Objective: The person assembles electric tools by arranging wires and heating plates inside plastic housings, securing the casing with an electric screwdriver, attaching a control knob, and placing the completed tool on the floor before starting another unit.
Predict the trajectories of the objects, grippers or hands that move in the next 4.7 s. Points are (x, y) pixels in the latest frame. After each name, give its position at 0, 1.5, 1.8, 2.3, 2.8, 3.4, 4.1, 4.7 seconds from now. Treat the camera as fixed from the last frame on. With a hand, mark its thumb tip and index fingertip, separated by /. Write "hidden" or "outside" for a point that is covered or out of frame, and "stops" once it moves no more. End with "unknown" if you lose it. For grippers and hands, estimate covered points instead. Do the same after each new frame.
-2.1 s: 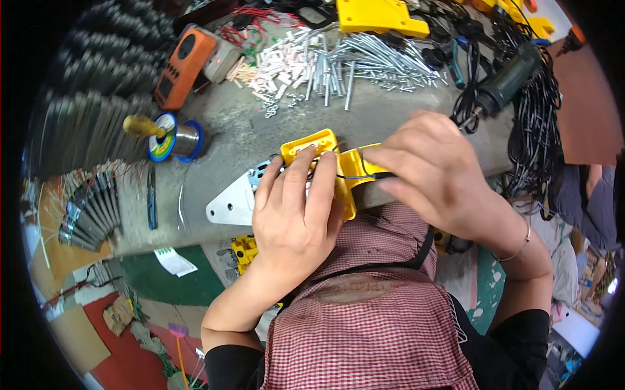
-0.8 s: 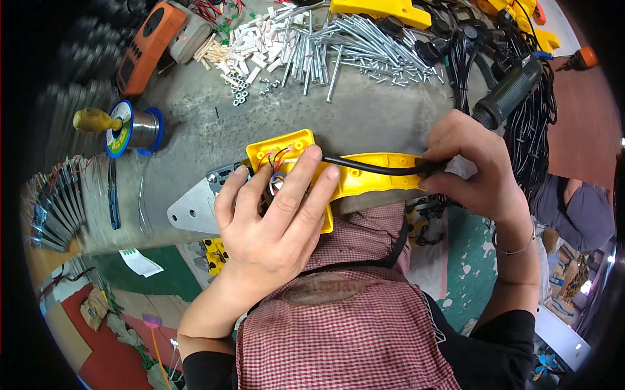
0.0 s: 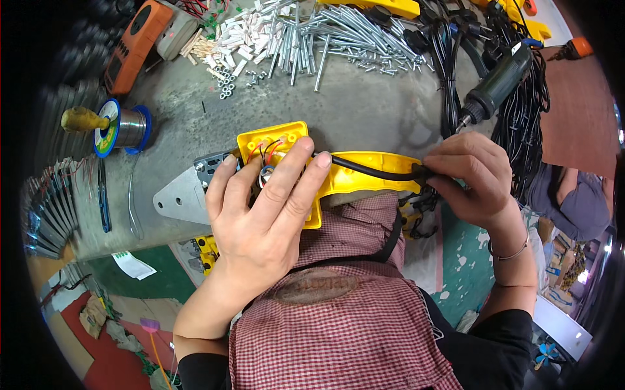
yellow tool housing with metal heating plate: (278, 174) (277, 176) (281, 177) (283, 180) (273, 177) (279, 168) (281, 167) (258, 185)
yellow plastic housing cover: (376, 3) (376, 3) (376, 3) outside (373, 28) (411, 58) (529, 190) (336, 151)
black power cord: (422, 174) (358, 157) (449, 76) stops
left hand: (289, 206)/(316, 158) (295, 205)/(321, 177) (309, 213)/(326, 182) (310, 215)/(327, 187) (290, 207)/(315, 180) (297, 197)/(326, 171) (305, 198)/(318, 168) (258, 193)/(225, 122)
right hand: (430, 178)/(432, 158) (364, 177)/(356, 152) (342, 175)/(359, 182) outside (365, 40)/outside (466, 44)/(439, 17) (442, 187)/(459, 108) (366, 152)/(363, 95)

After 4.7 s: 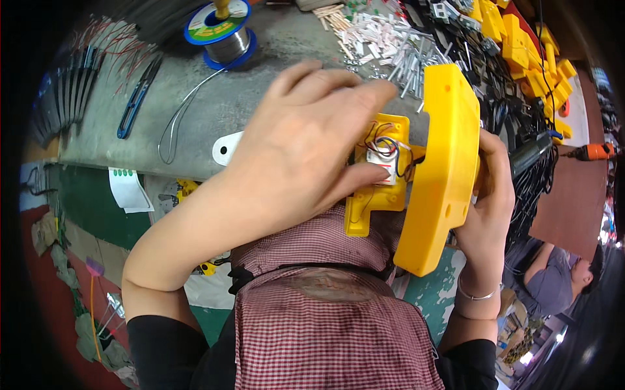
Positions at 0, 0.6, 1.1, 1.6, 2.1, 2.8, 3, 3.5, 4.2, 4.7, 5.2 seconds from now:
yellow tool housing with metal heating plate: (376, 159) (378, 164) (353, 167) (356, 163) (354, 162) (379, 217) (378, 230) (342, 150) (363, 157) (358, 144) (322, 143)
yellow plastic housing cover: (445, 161) (436, 163) (394, 165) (387, 164) (383, 166) (396, 189) (396, 203) (370, 155) (372, 125) (376, 130) (341, 142)
black power cord: (498, 112) (498, 112) (498, 112) (498, 112) (498, 112) (498, 112) (498, 112) (498, 112) (498, 112) (498, 112) (492, 183)
left hand: (356, 167)/(391, 96) (361, 163)/(402, 98) (328, 209)/(351, 103) (323, 207)/(373, 148) (319, 202)/(372, 158) (361, 250)/(363, 159) (367, 270)/(373, 189) (360, 116)/(348, 85) (356, 171)/(392, 127) (360, 174)/(396, 124) (335, 216)/(353, 184)
right hand: (445, 172)/(464, 133) (442, 172)/(460, 122) (428, 189)/(425, 143) (424, 187)/(425, 147) (430, 154)/(432, 141) (404, 232)/(448, 197) (407, 233)/(451, 202) (414, 173)/(431, 151) (403, 114)/(427, 139) (406, 146)/(423, 129) (463, 143)/(451, 144)

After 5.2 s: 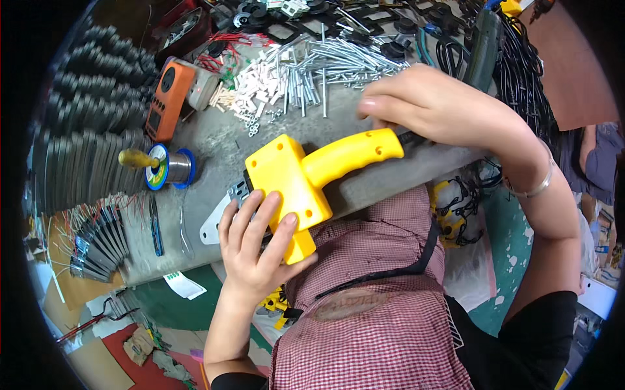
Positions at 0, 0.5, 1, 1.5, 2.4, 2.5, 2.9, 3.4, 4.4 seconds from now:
yellow tool housing with metal heating plate: (285, 190) (278, 192) (276, 189) (272, 191) (272, 194) (271, 197) (275, 197) (284, 200) (284, 200)
black power cord: (415, 137) (398, 163) (390, 172) (454, 94) (410, 152) (413, 154) (448, 107) (418, 149) (418, 149)
left hand: (307, 247)/(294, 220) (364, 187)/(368, 145) (359, 193)/(370, 147) (354, 193)/(359, 146) (381, 191)/(372, 141) (368, 178)/(363, 155) (369, 181)/(372, 157) (342, 121)/(336, 109) (254, 170)/(248, 157)
right hand: (365, 120)/(377, 119) (412, 167)/(414, 150) (410, 174)/(413, 160) (402, 167)/(407, 158) (394, 177)/(397, 163) (397, 184)/(403, 168) (390, 166)/(403, 174) (408, 109)/(413, 91) (321, 120)/(308, 114)

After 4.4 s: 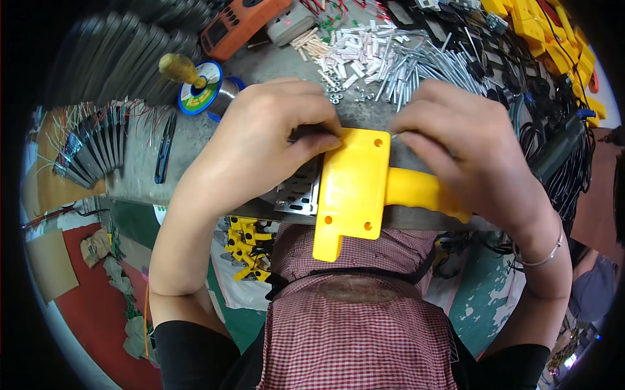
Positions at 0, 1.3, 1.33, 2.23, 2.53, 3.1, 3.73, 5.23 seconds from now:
yellow plastic housing cover: (356, 185) (356, 185) (356, 185) (356, 185) (356, 185) (356, 185) (356, 185) (350, 197)
short silver screw: (394, 135) hidden hidden (380, 145) (380, 145) (380, 145) (380, 145) hidden
short silver screw: hidden hidden hidden (333, 191) (338, 225) (331, 205) (323, 219) (313, 205)
left hand: (324, 142)/(325, 127) (437, 118)/(441, 112) (442, 118)/(445, 114) (338, 210)/(331, 184) (324, 238)/(325, 221) (312, 216)/(317, 194) (406, 81)/(392, 66) (411, 160)/(420, 153)
right hand: (423, 134)/(415, 122) (473, 204)/(468, 186) (475, 200)/(475, 180) (467, 143)/(473, 130) (474, 115)/(478, 109) (369, 236)/(375, 222) (453, 126)/(461, 123) (386, 223)/(389, 208)

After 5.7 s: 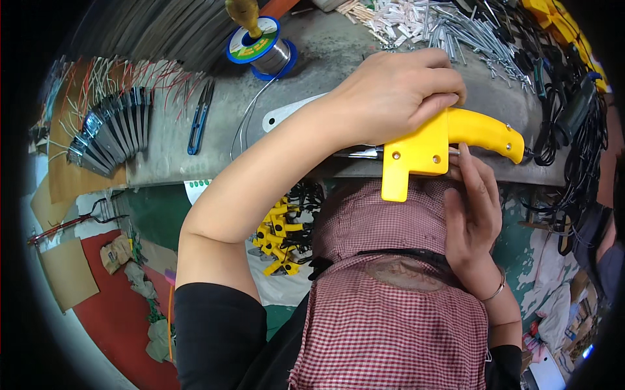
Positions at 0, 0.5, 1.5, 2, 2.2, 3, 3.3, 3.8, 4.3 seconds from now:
yellow tool housing with metal heating plate: (405, 135) (391, 130) (383, 143) (383, 121) (379, 120) (393, 128) (397, 130) (394, 127) (399, 131)
yellow plastic housing cover: (420, 138) (409, 127) (398, 143) (401, 121) (397, 120) (410, 126) (412, 127) (411, 124) (421, 125)
black power cord: (539, 154) (539, 154) (549, 136) (557, 126) (549, 123) (534, 108) (536, 102) (555, 80) (555, 80)
dark green electric screwdriver: (573, 112) (573, 112) (573, 112) (592, 124) (600, 136) (588, 147) (588, 151) (593, 127) (590, 96)
short silver screw: hidden (379, 89) hidden hidden (370, 79) (385, 85) (389, 86) (387, 85) (397, 87)
short silver screw: hidden (418, 81) hidden hidden (416, 75) (428, 79) stops
short silver screw: (509, 127) (501, 105) (506, 123) (501, 107) (499, 104) (496, 98) (497, 93) (495, 103) hidden
short silver screw: (509, 146) (505, 124) (508, 144) (504, 123) (501, 121) (494, 122) (495, 121) hidden hidden
short silver screw: (396, 155) (397, 168) hidden hidden (384, 163) (397, 175) (399, 180) (398, 175) (411, 176)
short silver screw: (436, 159) (436, 162) hidden hidden (411, 157) (433, 168) (436, 172) (433, 167) hidden
long silver bolt: (454, 154) (453, 150) (445, 170) (443, 146) (440, 144) (453, 146) stops
long silver bolt: hidden (436, 90) (431, 108) (433, 89) (429, 85) (443, 89) (446, 89) (444, 89) hidden
left hand: (445, 101)/(453, 97) (376, 163)/(370, 74) (375, 198)/(369, 91) (394, 132)/(372, 66) (403, 135)/(372, 70) (409, 141)/(381, 73) (412, 144)/(388, 72) (412, 143)/(389, 73) (413, 140)/(385, 79)
right hand: (448, 193)/(456, 147) (453, 170)/(455, 134) (529, 171)/(533, 141) (589, 129)/(592, 116) unknown

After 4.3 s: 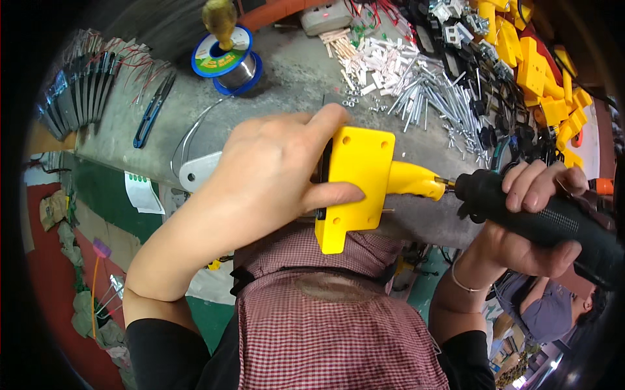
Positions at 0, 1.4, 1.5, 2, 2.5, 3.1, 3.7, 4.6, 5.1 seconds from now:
yellow tool housing with metal heating plate: (337, 177) (344, 173) (345, 160) (351, 161) (358, 157) (362, 177) (352, 189) (346, 188) (353, 195)
yellow plastic housing cover: (359, 178) (370, 169) (371, 157) (378, 158) (383, 155) (385, 177) (368, 191) (364, 192) (376, 196)
dark green electric screwdriver: (542, 216) (459, 173) (476, 288) (443, 296) (384, 309) (396, 351) (524, 229) (502, 171) (500, 172)
short silver screw: (347, 140) hidden hidden hidden hidden hidden hidden (343, 154) (364, 157)
short silver screw: (383, 144) hidden hidden hidden hidden hidden hidden (383, 153) (402, 164)
short silver screw: (337, 220) hidden hidden hidden (328, 213) (338, 218) (345, 221) (347, 231) (352, 233)
short silver screw: hidden hidden hidden (371, 208) hidden hidden (380, 223) (382, 229) (385, 236)
long silver bolt: (388, 211) (390, 208) (395, 191) hidden hidden hidden (406, 216) (408, 218) (408, 231)
long silver bolt: hidden hidden hidden hidden hidden hidden hidden (402, 153) (427, 165)
left hand: (345, 194)/(339, 127) (365, 174)/(346, 119) (369, 159)/(341, 113) (375, 164)/(346, 119) (386, 164)/(359, 114) (379, 189)/(359, 129) (354, 190)/(408, 155) (336, 228)/(338, 124) (335, 233)/(341, 145)

